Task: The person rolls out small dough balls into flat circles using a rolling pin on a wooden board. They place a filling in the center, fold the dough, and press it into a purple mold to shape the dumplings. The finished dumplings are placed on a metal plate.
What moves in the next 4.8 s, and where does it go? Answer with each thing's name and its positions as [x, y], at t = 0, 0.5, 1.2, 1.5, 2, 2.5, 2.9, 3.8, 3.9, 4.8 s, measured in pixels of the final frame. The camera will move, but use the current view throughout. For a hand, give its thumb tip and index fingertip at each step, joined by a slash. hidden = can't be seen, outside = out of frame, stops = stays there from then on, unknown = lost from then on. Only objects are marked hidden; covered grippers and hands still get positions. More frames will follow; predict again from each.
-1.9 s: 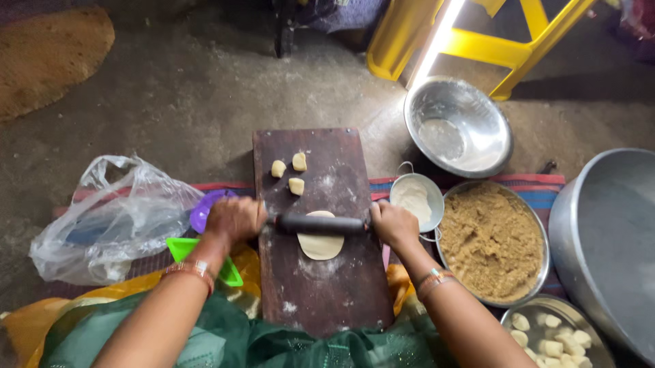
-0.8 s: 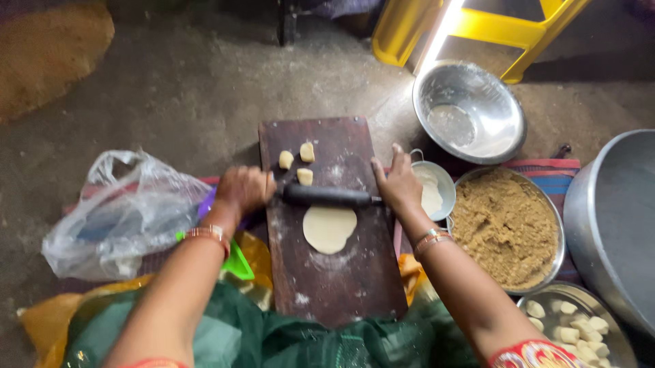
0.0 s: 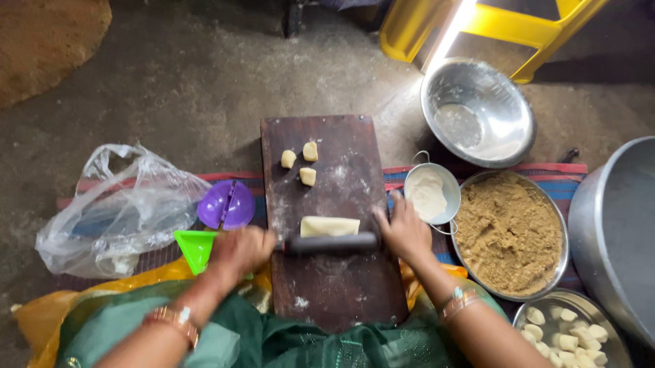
dark rolling pin: [332, 243] [328, 242] [348, 282] [351, 284] [353, 284] [354, 285] [355, 282] [342, 240] [342, 229] [318, 239]
flat dough circle: [330, 230] [325, 224] [326, 231] [327, 234] [329, 231] [333, 227] [331, 224] [325, 220] [325, 214] [309, 205]
left hand: [263, 241]/[259, 243] [285, 238]/[258, 210] [301, 287]/[302, 268] [303, 290]/[303, 271] [304, 289]/[304, 270] [305, 290]/[303, 270] [305, 287]/[303, 268] [302, 255]/[285, 225] [304, 234]/[286, 206] [275, 258]/[260, 226]
right hand: [375, 210]/[395, 190] [378, 214]/[393, 199] [350, 220]/[351, 216] [350, 226]/[352, 221] [353, 210]/[354, 206] [345, 203]/[347, 201] [338, 200]/[339, 199] [386, 216]/[392, 206] [386, 204]/[394, 190] [361, 208]/[375, 197]

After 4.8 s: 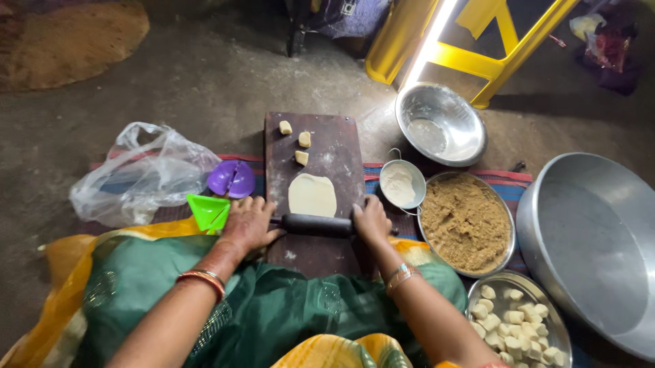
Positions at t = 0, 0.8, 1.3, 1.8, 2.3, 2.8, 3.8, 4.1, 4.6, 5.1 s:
dark rolling pin: [317, 226] [330, 247] [332, 224] [329, 232] [324, 203] [310, 238] [329, 255] [326, 248] [325, 202] [319, 238]
flat dough circle: [312, 196] [319, 212] [328, 218] [324, 206] [321, 232] [317, 207] [317, 213] [319, 210] [323, 220] [319, 208]
left hand: [281, 235]/[271, 208] [289, 264]/[283, 250] [302, 214]/[284, 200] [298, 242]/[279, 222] [295, 175]/[289, 156] [274, 246]/[255, 220] [286, 268]/[283, 252] [283, 259]/[278, 245] [296, 177]/[281, 161] [282, 254]/[266, 234]
right hand: [355, 205]/[368, 198] [361, 208]/[367, 206] [374, 189]/[384, 185] [373, 212]/[384, 200] [369, 176]/[379, 166] [345, 219]/[361, 205] [314, 200]/[314, 194] [358, 220]/[362, 210] [370, 176]/[384, 164] [360, 214]/[370, 201]

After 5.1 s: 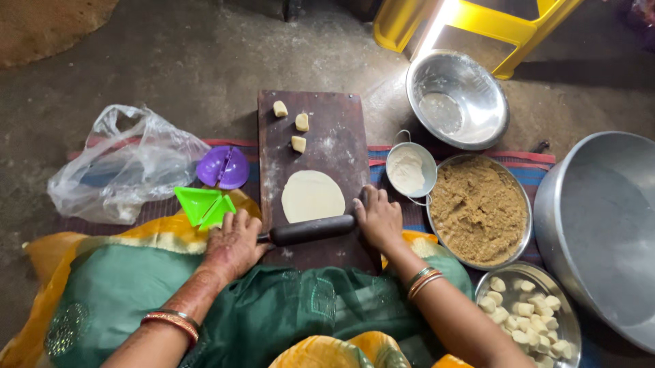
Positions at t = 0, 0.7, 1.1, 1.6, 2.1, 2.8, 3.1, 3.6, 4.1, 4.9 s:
dark rolling pin: [312, 230] [343, 221] [332, 225] [316, 200] [308, 241] [320, 250] [320, 213] [322, 195] [319, 243] [357, 251]
flat dough circle: [312, 197] [312, 199] [309, 194] [312, 212] [304, 192] [319, 187] [316, 187] [315, 206] [312, 186] [325, 197]
left hand: [272, 249]/[255, 227] [306, 225]/[285, 202] [289, 240]/[271, 220] [283, 180]/[267, 156] [267, 258]/[262, 241] [272, 263]/[267, 251] [277, 226]/[268, 205] [285, 179]/[273, 150] [277, 258]/[278, 252] [229, 162]/[209, 159]
right hand: [356, 203]/[366, 188] [394, 205]/[391, 191] [382, 205]/[385, 190] [362, 179]/[376, 165] [319, 186]/[330, 166] [348, 196]/[347, 192] [363, 197]/[367, 191] [366, 172]/[377, 161] [352, 209]/[367, 192] [335, 182]/[341, 167]

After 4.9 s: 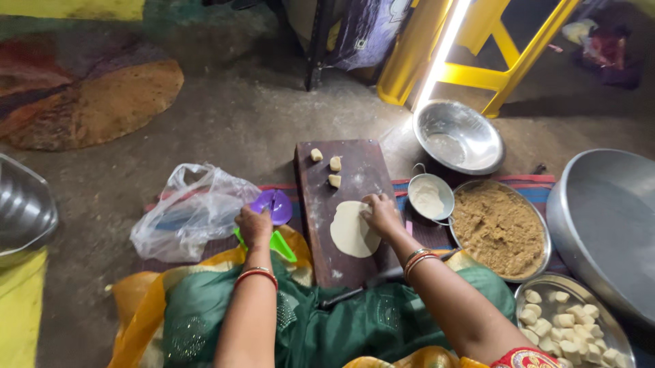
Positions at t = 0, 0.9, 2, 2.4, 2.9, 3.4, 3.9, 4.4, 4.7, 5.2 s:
flat dough circle: [354, 228] [328, 237] [357, 234] [381, 233] [395, 232] [398, 233] [395, 233] [397, 235] [391, 235] [386, 234]
purple dumpling mold: [271, 206] [303, 200] hidden hidden hidden hidden hidden hidden hidden hidden
lump of brown filling: hidden hidden hidden hidden hidden hidden [474, 228] [473, 240] [486, 239] [508, 236]
left hand: [267, 207]/[249, 206] [300, 215]/[299, 200] [332, 223]/[358, 215] [364, 224]/[389, 223] [382, 216]/[404, 217] [384, 216]/[406, 218] [382, 218]/[402, 217] [382, 221]/[404, 219] [377, 221]/[399, 219] [373, 223]/[394, 221]
right hand: [362, 213]/[365, 200] [348, 208]/[342, 206] [395, 221]/[391, 218] [473, 239]/[486, 227] [456, 250]/[467, 219] [466, 237]/[467, 228] [472, 232]/[474, 223] [470, 240]/[483, 223] [472, 238]/[474, 222] [515, 231]/[514, 229]

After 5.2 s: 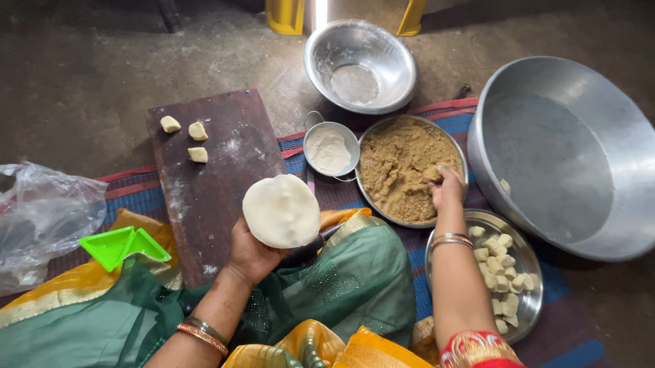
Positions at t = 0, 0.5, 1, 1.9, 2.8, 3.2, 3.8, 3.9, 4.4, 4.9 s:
flat dough circle: [280, 211] [274, 209] [248, 215] [246, 221] [239, 221] [242, 218] [252, 213] [246, 208] [235, 211] [249, 215]
lump of brown filling: [434, 175] [339, 181] [259, 219] [258, 210] [247, 233] [245, 231] [226, 237] [221, 234] [238, 215] hidden
left hand: [254, 204]/[282, 196] [246, 203]/[272, 191] [227, 215]/[250, 196] [224, 221]/[246, 199] [220, 220]/[249, 200] [221, 219]/[244, 199] [212, 218]/[242, 198] [214, 219]/[243, 198] [213, 220]/[242, 200] [196, 223]/[229, 201]
right hand: [440, 168]/[440, 166] [357, 184]/[334, 167] [264, 220]/[259, 205] [247, 222]/[254, 204] [242, 230]/[248, 213] [248, 224]/[255, 213] [244, 239]/[246, 226] [235, 254]/[238, 239] [226, 255]/[230, 242] [273, 204]/[272, 205]

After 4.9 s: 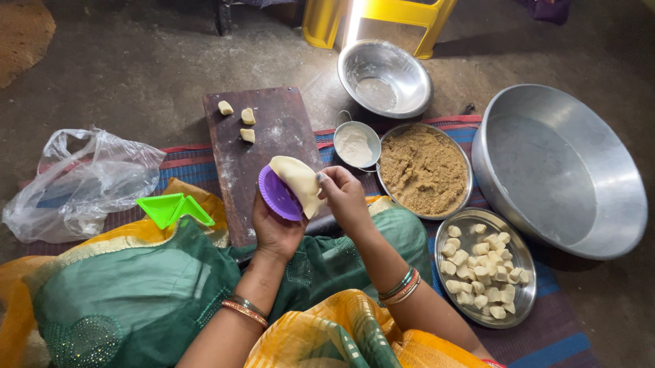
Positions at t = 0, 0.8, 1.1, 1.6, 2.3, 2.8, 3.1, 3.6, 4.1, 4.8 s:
flat dough circle: [299, 183] [303, 190] [303, 193] [296, 183] [303, 198] [301, 186] [301, 187] [292, 181] [285, 184] [289, 205]
purple dumpling mold: [279, 193] [287, 202] [286, 203] [284, 201] [284, 205] [293, 199] [293, 204] [280, 194] [275, 195] [297, 201]
left hand: [257, 183]/[284, 170] [272, 186]/[292, 176] [276, 188]/[293, 180] [266, 184]/[291, 177] [268, 187]/[291, 178] [284, 189]/[290, 184] [293, 192]/[292, 187] [263, 176]/[268, 175] [235, 171]/[255, 176] [291, 167]/[291, 178]
right hand: [320, 176]/[317, 178] [316, 186]/[315, 173] [320, 192]/[309, 179] [301, 212]/[292, 182] [321, 204]/[309, 177] [313, 204]/[306, 197] [315, 206]/[310, 200] [301, 211]/[300, 199] [293, 219]/[297, 207] [302, 180]/[299, 168]

